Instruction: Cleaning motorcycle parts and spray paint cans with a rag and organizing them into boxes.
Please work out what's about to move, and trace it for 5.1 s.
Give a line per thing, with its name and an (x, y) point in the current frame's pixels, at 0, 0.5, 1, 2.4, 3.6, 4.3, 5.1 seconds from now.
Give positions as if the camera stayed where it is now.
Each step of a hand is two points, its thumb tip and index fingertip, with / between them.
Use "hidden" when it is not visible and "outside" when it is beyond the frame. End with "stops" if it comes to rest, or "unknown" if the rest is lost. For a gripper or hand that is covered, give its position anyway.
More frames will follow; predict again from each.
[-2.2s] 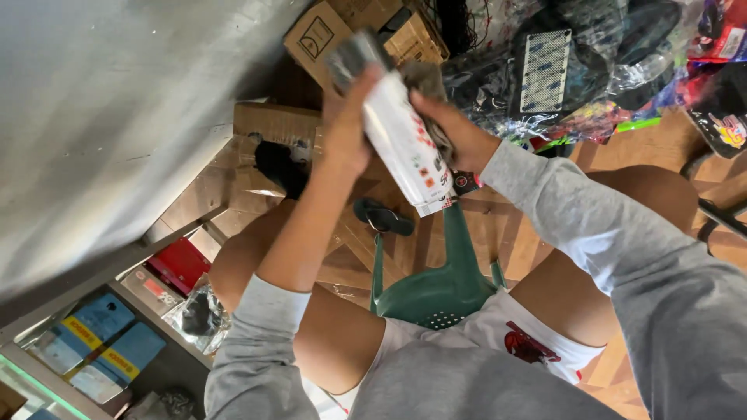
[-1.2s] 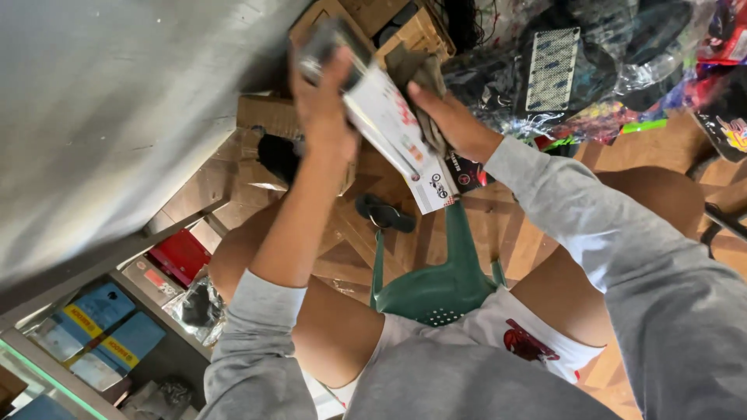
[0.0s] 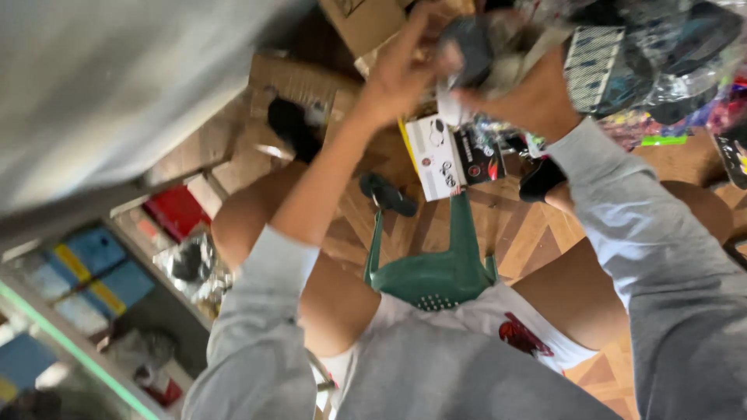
spray paint can with black cap: (463, 68) (456, 58) hidden (407, 81) (407, 81) hidden hidden
spray paint can with silver cap: hidden hidden hidden (396, 102) (377, 93) (427, 76) (513, 66)
gray-brown rag: (516, 52) (521, 41) hidden (429, 111) (431, 82) (488, 72) (611, 34)
cardboard box with flaps holding spray cans: (383, 26) (390, 59) (412, 91) (405, 98) (387, 83) (406, 37) (406, 37)
left hand: (458, 64)/(448, 16) (395, 95)/(376, 84) (407, 130)/(405, 119) (374, 131)/(365, 119) (375, 122)/(356, 83) (448, 148)/(408, 77) (484, 151)/(467, 75)
right hand: (463, 93)/(489, 29) (476, 50)/(542, 6) unknown

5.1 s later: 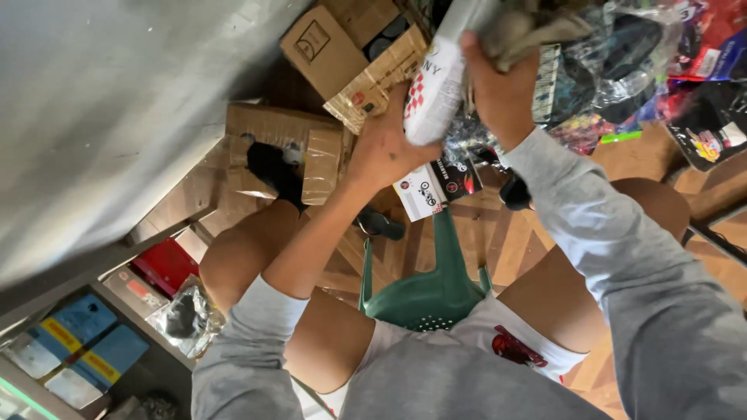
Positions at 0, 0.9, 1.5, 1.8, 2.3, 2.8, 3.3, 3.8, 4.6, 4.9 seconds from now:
spray paint can with silver cap: (446, 70) (456, 64) (442, 102) (436, 60) (386, 91) (387, 144) (340, 119) (392, 146) (308, 115) (304, 110)
gray-brown rag: (523, 33) (494, 97) (489, 46) (474, 79) (437, 71) (433, 138) (399, 116) (437, 127) (418, 96) (418, 85)
left hand: (435, 149)/(409, 83) (404, 134)/(393, 58) (376, 147)/(383, 78) (437, 128)/(410, 85) (370, 67)/(324, 41) (381, 82)/(358, 58) (314, 52)/(288, 27) (355, 95)/(344, 57) (264, 70)/(264, 39) (258, 72)/(248, 56)
right hand: (473, 40)/(490, 33) (501, 26)/(448, 15) (481, 2)/(462, 41) (479, 3)/(431, 16) (400, 103)/(399, 100) (416, 93)/(391, 96) (385, 164)/(377, 139) (427, 138)/(398, 157) (426, 48)/(382, 69) (433, 19)/(385, 60)

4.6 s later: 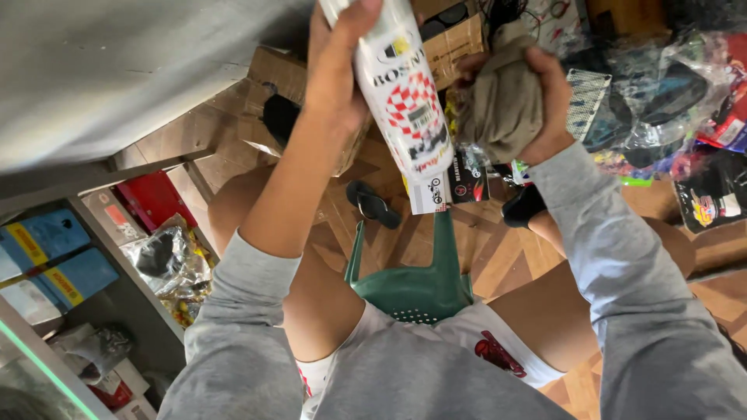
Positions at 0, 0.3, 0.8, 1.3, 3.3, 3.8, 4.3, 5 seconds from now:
spray paint can with silver cap: (397, 82) (388, 75) (430, 102) (396, 72) hidden hidden hidden (410, 66)
gray-brown rag: (502, 99) (511, 88) (481, 84) (441, 141) (436, 111) (419, 108) (405, 127) (402, 132)
cardboard box with flaps holding spray cans: (441, 35) (441, 35) (441, 35) (441, 35) (440, 86) (449, 81) (445, 79) (442, 86)
left hand: (377, 16)/outside (356, 17)/outside (441, 64)/(417, 26) (383, 8)/(355, 4) unknown
right hand: (532, 53)/(473, 59) (558, 25)/(486, 50) (505, 43)/(447, 45) (460, 88)/(416, 87) (442, 108)/(461, 102) (426, 119)/(420, 83) (417, 132)/(395, 99) (416, 142)/(393, 115)

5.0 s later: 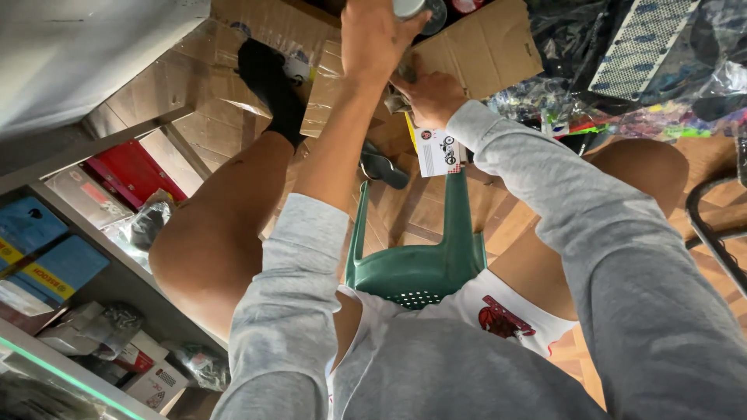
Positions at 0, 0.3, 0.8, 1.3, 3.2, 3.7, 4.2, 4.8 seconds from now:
spray paint can with silver cap: (407, 8) (395, 26) (406, 18) (390, 33) hidden hidden hidden hidden
spray paint can with red cap: (467, 3) (467, 3) hidden hidden (638, 196) (608, 170) (601, 212) (610, 216)
gray-brown rag: (399, 93) (398, 97) (401, 99) (460, 23) hidden (593, 401) (657, 188) outside
cardboard box with flaps holding spray cans: (449, 33) (442, 33) (445, 39) (404, 33) outside stops
left hand: (425, 13)/(392, 2) (416, 6)/outside (416, 24)/(386, 33) (357, 87)/(349, 66) (526, 279)/(558, 221) (582, 286)/(585, 202) (558, 361)/(592, 296) (550, 381)/(598, 312)
right hand: (417, 105)/(388, 72) (415, 110)/(388, 75) (417, 119)/(390, 84) (459, 28)/(449, 14) unknown

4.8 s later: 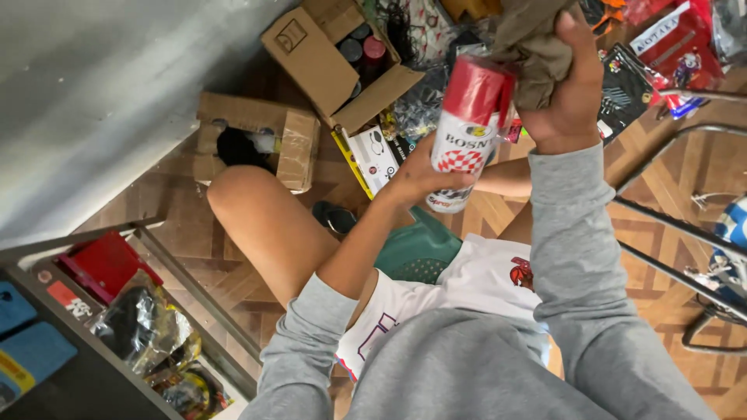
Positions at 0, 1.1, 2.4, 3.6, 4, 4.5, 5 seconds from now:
spray paint can with red cap: (467, 134) (397, 101) (388, 90) (415, 120) (428, 138) (400, 152) (402, 143)
gray-brown rag: (535, 47) (433, 74) (441, 135) (453, 180) (455, 193) (438, 188) (439, 183)
left hand: (469, 185)/(470, 143) (421, 131)/(416, 115) (406, 114)/(374, 80) (389, 117)/(400, 96) (406, 118)/(372, 68) (416, 130)/(387, 102) (411, 129)/(397, 117)
right hand: (564, 21)/outside (434, 121)/(452, 74) (426, 149)/(438, 123) (433, 189)/(441, 153) (440, 199)/(443, 169) (411, 207)/(435, 165) (414, 198)/(433, 159)

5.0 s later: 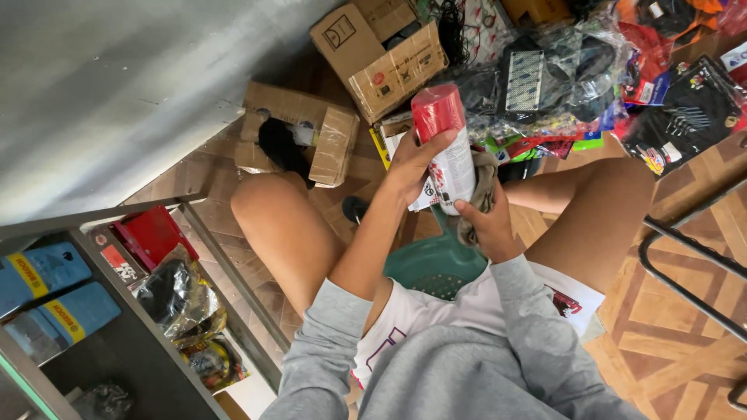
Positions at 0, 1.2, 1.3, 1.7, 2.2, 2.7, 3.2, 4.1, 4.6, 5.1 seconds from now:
spray paint can with red cap: (446, 149) (346, 97) (354, 81) (406, 78) (399, 78) (399, 97) (399, 97) (399, 97) (399, 97) hidden
spray paint can with white cap: hidden hidden hidden hidden hidden hidden (357, 91) (341, 100) (344, 77) (363, 43)
gray-brown rag: (479, 192) (433, 124) (437, 144) (436, 134) (433, 131) (434, 132) (421, 98) (419, 141) (417, 124) (444, 59)
cardboard box with flaps holding spray cans: (381, 52) (399, 75) (402, 84) (401, 76) (404, 71) (392, 75) (385, 75) (367, 98) (373, 94) (371, 60)
left hand: (458, 135)/(445, 120) (355, 67)/(340, 65) (368, 45)/(352, 45) (427, 44)/(397, 39) (429, 70)/(398, 57) (409, 80)/(397, 61) (371, 108)/(365, 109) (353, 106)/(325, 94) (349, 90)/(327, 65) (347, 46)/outside
right hand: (450, 205)/(476, 166) (437, 128)/(437, 127) (441, 134)/(442, 134) (443, 140)/(445, 134) (440, 124)/(436, 121) (447, 128)/(441, 121) (438, 104)/(420, 73) (425, 137)/(421, 126) (416, 125)/(418, 109) (456, 62)/(446, 27)

